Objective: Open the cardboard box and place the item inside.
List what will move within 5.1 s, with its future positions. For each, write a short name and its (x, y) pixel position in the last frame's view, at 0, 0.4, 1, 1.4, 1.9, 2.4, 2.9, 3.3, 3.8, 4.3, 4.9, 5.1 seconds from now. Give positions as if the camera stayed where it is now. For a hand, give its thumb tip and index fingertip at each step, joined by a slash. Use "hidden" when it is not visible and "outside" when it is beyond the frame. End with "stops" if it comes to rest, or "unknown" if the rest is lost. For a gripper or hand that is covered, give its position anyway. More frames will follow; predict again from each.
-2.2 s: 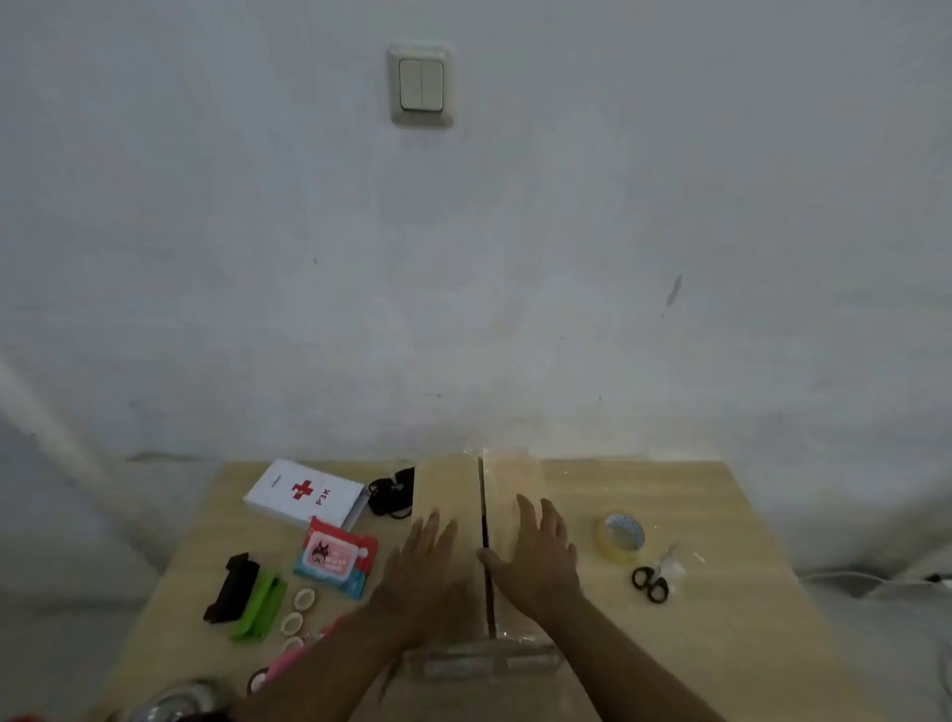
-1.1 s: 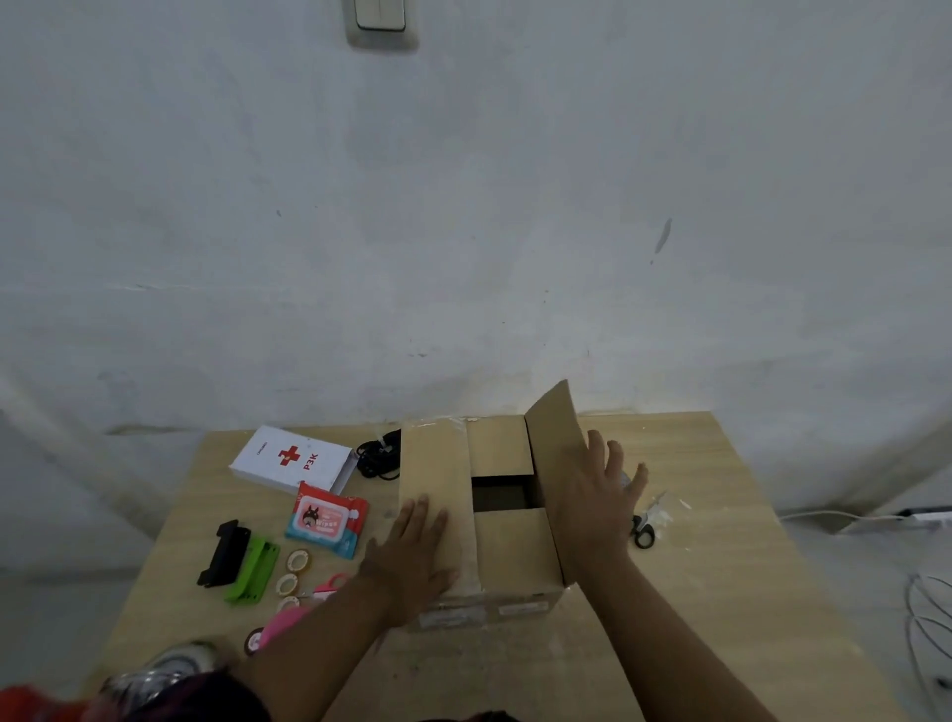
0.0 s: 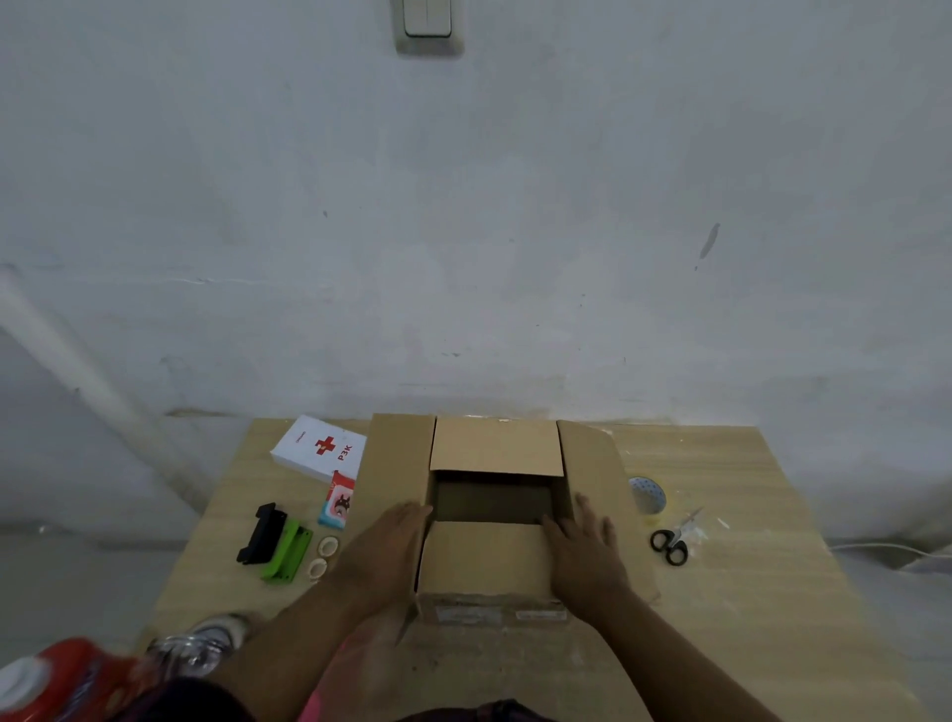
brown cardboard box: (494, 515) (497, 518) (498, 538) (502, 536) (498, 518) (504, 517) (508, 520) (506, 517) stops
red and blue wet wipes pack: (339, 500) (339, 500) (339, 500) (339, 500) (339, 500) (339, 500) (339, 500) (339, 500) (339, 500) (358, 505) (338, 484) (325, 460)
left hand: (417, 535)/(426, 507) (416, 536)/(425, 498) (440, 626)/(427, 506) (434, 621)/(430, 502) (431, 607)/(428, 510) (425, 608)/(423, 512) (424, 612)/(424, 508) (408, 544)/(406, 510) (314, 516)/(307, 495) (351, 516)/(327, 509) (335, 468)/(324, 475) (309, 433)/(308, 448)
right hand: (565, 556)/(549, 508) (557, 512)/(553, 502) (532, 586)/(531, 593) (519, 511)/(521, 459) (511, 468)/(524, 410) (500, 476)/(522, 420) (495, 477)/(520, 421) (456, 463)/(474, 409) (358, 493)/(374, 457) (371, 487)/(394, 455) (379, 486)/(381, 460) (373, 480)/(380, 457)

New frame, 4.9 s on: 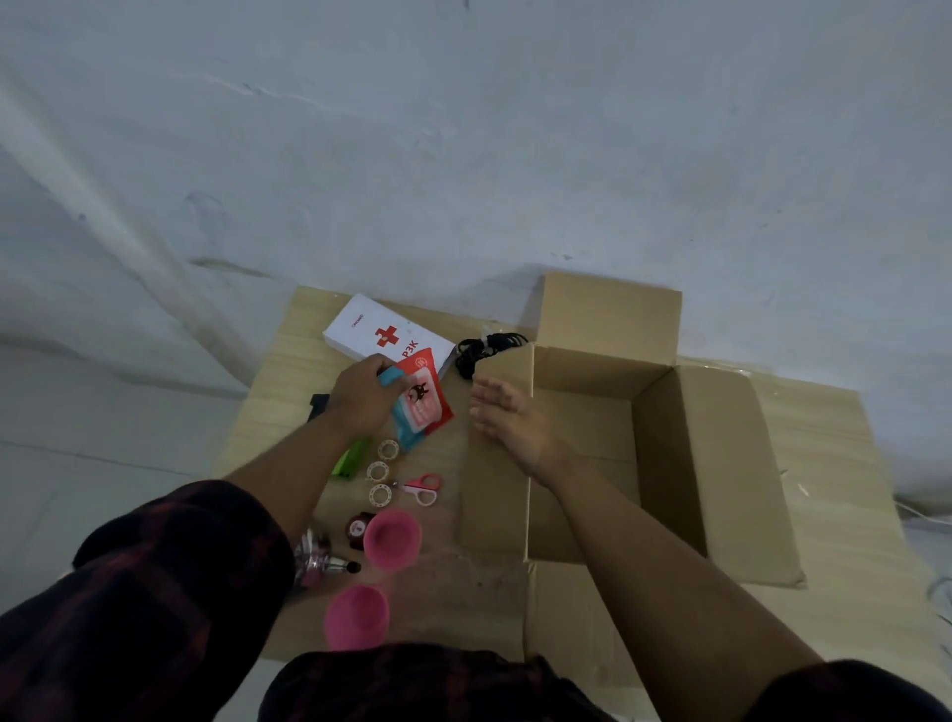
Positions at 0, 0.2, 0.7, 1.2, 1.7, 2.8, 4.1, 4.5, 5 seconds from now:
red and blue wet wipes pack: (418, 397) (414, 374) (519, 389) (597, 431) (568, 425) (549, 421) stops
left hand: (415, 377)/(400, 382) (397, 338)/(392, 354) (501, 336)/(495, 351) (556, 470)/(531, 398) (543, 456)/(528, 389) (543, 456)/(526, 390) (439, 432)/(432, 417) (384, 384)/(369, 367) (360, 363)/(321, 333)
right hand: (471, 412)/(472, 379) (469, 406)/(476, 379) (538, 406)/(530, 398) (614, 445)/(608, 442) (585, 445)/(578, 440) (553, 447)/(558, 440) (502, 423)/(500, 399) (460, 412)/(473, 382) (440, 408)/(458, 381)

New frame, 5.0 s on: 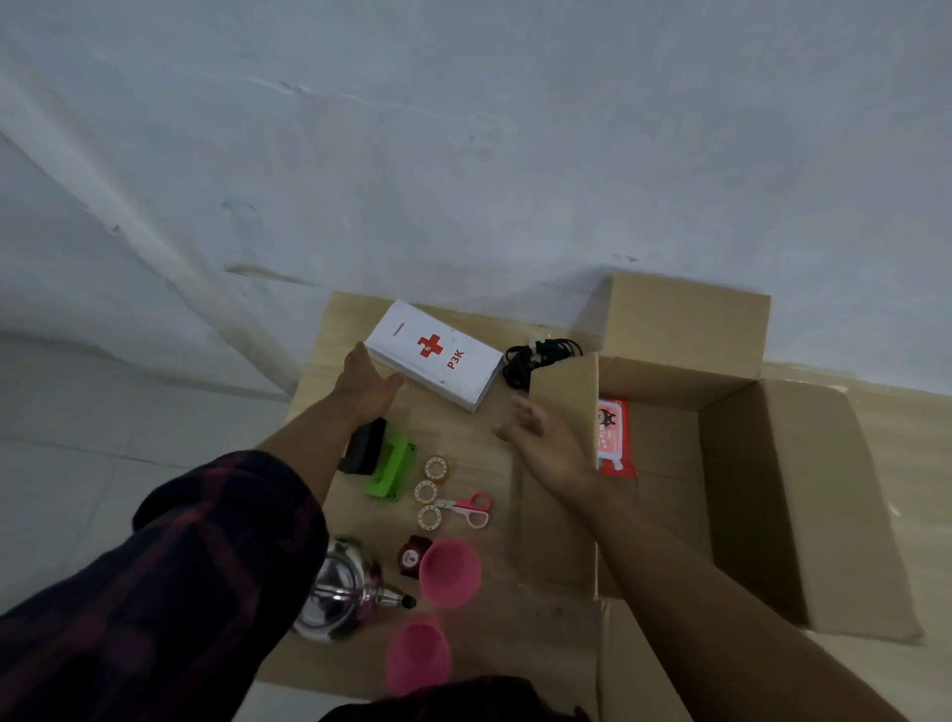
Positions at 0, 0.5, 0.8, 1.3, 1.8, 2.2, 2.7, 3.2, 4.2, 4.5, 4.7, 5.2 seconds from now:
white first aid box with red cross: (434, 353) (438, 357) (425, 343) (460, 322) (646, 373) (697, 438) (705, 475) (706, 483) (710, 485) (723, 483) stops
left hand: (404, 376)/(362, 344) (385, 336)/(370, 350) (359, 330)/(359, 339) (375, 313)/(379, 325) (626, 393)/(619, 378) (678, 438)/(670, 423) (687, 531)/(664, 465) (671, 540)/(659, 475) (671, 513)/(666, 481) (674, 468)/(685, 448) (657, 408)/(678, 401) (561, 380)/(560, 379)
right hand: (496, 430)/(512, 397) (498, 419)/(515, 391) (496, 407)/(508, 386) (531, 357)/(533, 352) (684, 428)/(676, 410) (741, 509)/(716, 494) (722, 525)/(706, 525) (724, 522)/(709, 525) (755, 572)/(796, 481) (742, 568)/(801, 482) (725, 534)/(813, 486) (670, 547)/(712, 475)

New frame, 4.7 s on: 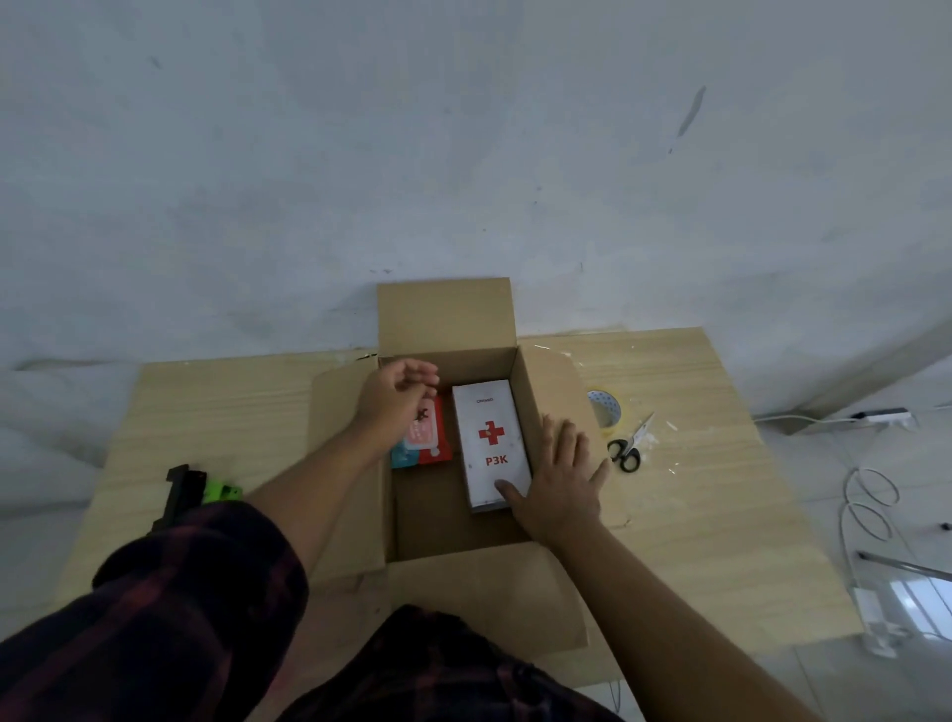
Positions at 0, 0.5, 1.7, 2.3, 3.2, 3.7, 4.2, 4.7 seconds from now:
coiled black cable: (334, 371) (334, 371) (348, 351) (277, 274) (475, 468) (494, 474) (493, 476) (502, 518)
left hand: (419, 387)/(431, 376) (349, 387)/(354, 387) (312, 344)/(322, 357) (221, 240)/(240, 257) (452, 427)/(454, 423) (468, 456)/(453, 410) (475, 467)/(470, 456) (487, 519)/(482, 500)
right hand: (498, 477)/(554, 417) (451, 502)/(489, 433) (454, 501)/(491, 442) (456, 500)/(488, 442) (479, 458)/(491, 429) (506, 465)/(506, 454) (511, 459)/(508, 431) (524, 442)/(522, 422)

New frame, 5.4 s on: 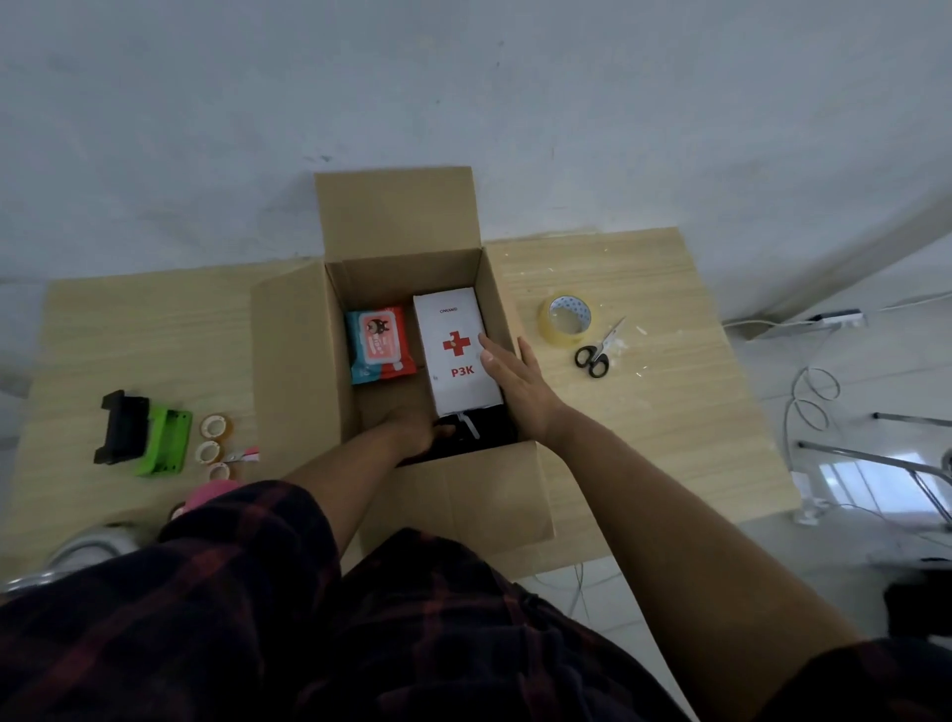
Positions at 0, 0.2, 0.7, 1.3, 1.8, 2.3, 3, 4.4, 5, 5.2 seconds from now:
small pink and white scissors: (245, 456) (245, 456) (245, 456) (245, 456) (245, 456) (245, 456) (245, 452) (224, 378) (315, 323) (366, 333)
bunch of three small yellow tape rolls: (210, 451) (210, 451) (210, 451) (210, 451) (210, 451) (210, 451) (200, 451) (192, 418) (227, 340) (277, 335)
left hand: (452, 424)/(452, 394) (448, 420)/(441, 404) (439, 402)/(437, 387) (360, 456)/(352, 413) (231, 478)/(229, 450) (158, 452)/(170, 441) (207, 475)/(195, 449) (205, 446)/(190, 430) (239, 361)/(232, 355) (292, 360)/(281, 348)
right hand: (477, 351)/(480, 337) (475, 355)/(481, 339) (463, 381)/(482, 341) (427, 418)/(435, 364) (284, 486)/(275, 426) (293, 464)/(276, 431) (250, 438)/(258, 420) (238, 382)/(249, 378) (325, 335)/(326, 323) (371, 352)/(374, 338)

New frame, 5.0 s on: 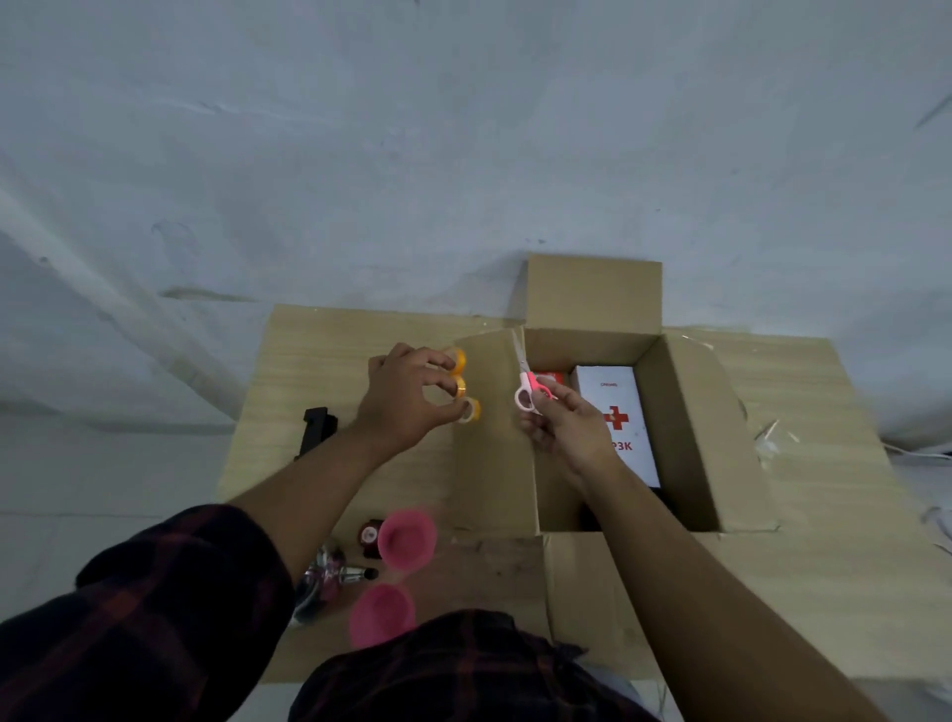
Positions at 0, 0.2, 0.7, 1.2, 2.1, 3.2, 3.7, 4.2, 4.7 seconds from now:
small pink and white scissors: (528, 383) (563, 398) (561, 418) (542, 403) hidden hidden hidden hidden hidden
bunch of three small yellow tape rolls: (460, 386) (502, 389) (538, 399) (539, 399) (550, 407) (572, 400) (570, 411) (579, 409) (579, 404)
left hand: (470, 406)/(455, 399) (513, 414)/(499, 400) (540, 420)/(533, 406) (541, 418)/(535, 405) (550, 427)/(545, 414) (575, 412)/(564, 402) (571, 413)/(572, 402) (570, 399)/(581, 390) (573, 420)/(566, 420)
right hand: (535, 395)/(533, 384) (565, 417)/(565, 403) (566, 433)/(563, 424) (536, 416)/(531, 410) (627, 420)/(620, 409) (652, 437)/(671, 382) (653, 432)/(672, 384) (654, 432)/(669, 388) (653, 434)/(667, 393)

